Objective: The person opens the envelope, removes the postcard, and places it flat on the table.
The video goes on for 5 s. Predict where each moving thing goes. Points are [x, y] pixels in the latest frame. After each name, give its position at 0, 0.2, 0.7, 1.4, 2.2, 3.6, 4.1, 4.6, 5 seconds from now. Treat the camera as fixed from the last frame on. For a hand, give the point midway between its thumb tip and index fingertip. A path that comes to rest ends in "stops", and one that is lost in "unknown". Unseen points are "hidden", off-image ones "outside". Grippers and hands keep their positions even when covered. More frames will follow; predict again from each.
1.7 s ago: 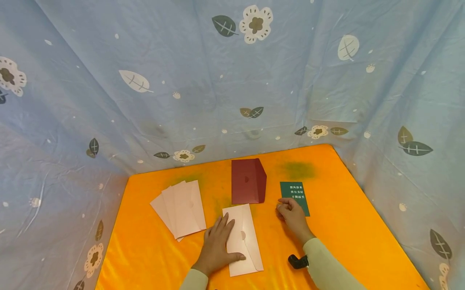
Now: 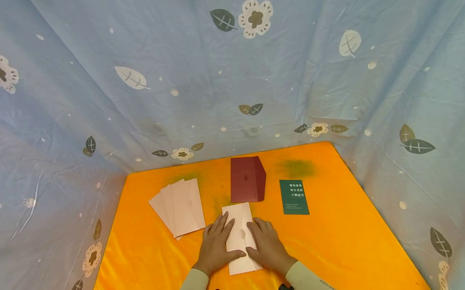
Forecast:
right hand: [248, 237] [248, 237] [248, 238] [248, 237] [251, 235] [263, 231] [264, 234] stops

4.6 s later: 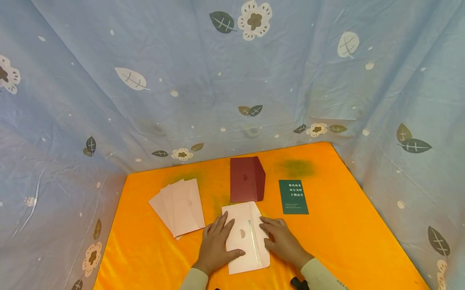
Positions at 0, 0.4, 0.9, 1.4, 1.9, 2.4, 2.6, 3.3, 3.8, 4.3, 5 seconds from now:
left hand: [240, 237] [244, 238] [256, 248] stops

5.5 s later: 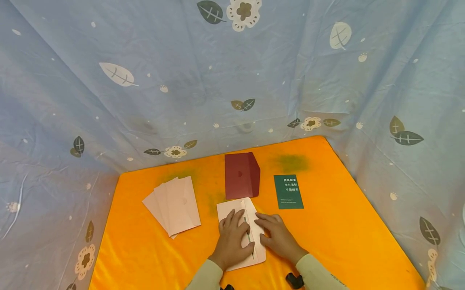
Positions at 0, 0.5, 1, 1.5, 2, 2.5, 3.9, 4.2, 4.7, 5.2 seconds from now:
right hand: [259, 230] [259, 230] [258, 230] [254, 233] [251, 233] [248, 232] [251, 233] [252, 228] [254, 229] [257, 227]

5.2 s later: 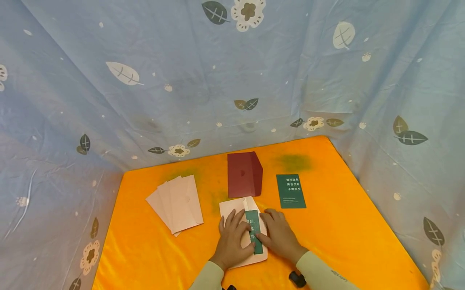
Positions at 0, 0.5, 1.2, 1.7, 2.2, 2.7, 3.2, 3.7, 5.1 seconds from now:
green postcard with white text: [253, 232] [252, 231] [253, 232] [252, 232] [251, 232] [253, 231] [256, 224] [261, 213] [269, 191]
right hand: [259, 226] [259, 220] [259, 226] [258, 227] [256, 225] [259, 222] [265, 215] [273, 203] [284, 185]

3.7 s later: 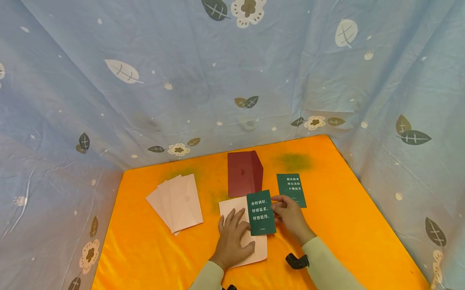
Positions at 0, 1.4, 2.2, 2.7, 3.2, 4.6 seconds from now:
green postcard with white text: [261, 213] [269, 191] [278, 190] [283, 192] [286, 191] [287, 192]
right hand: [273, 203] [285, 185] [295, 184] [299, 186] [301, 185] [297, 189]

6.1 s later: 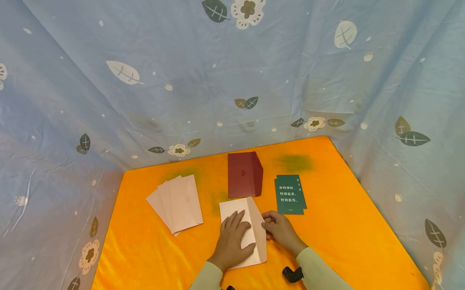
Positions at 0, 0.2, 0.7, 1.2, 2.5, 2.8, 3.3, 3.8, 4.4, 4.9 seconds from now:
pale pink envelope: [242, 233] [242, 233] [242, 232] [243, 232] [245, 208] [246, 194] [245, 183] [245, 177] stops
left hand: [253, 238] [251, 236] [234, 228] [199, 211] [187, 209] stops
right hand: [262, 222] [262, 222] [262, 221] [262, 221] [268, 199] [268, 189] [265, 178] [265, 171] [268, 173] [274, 185]

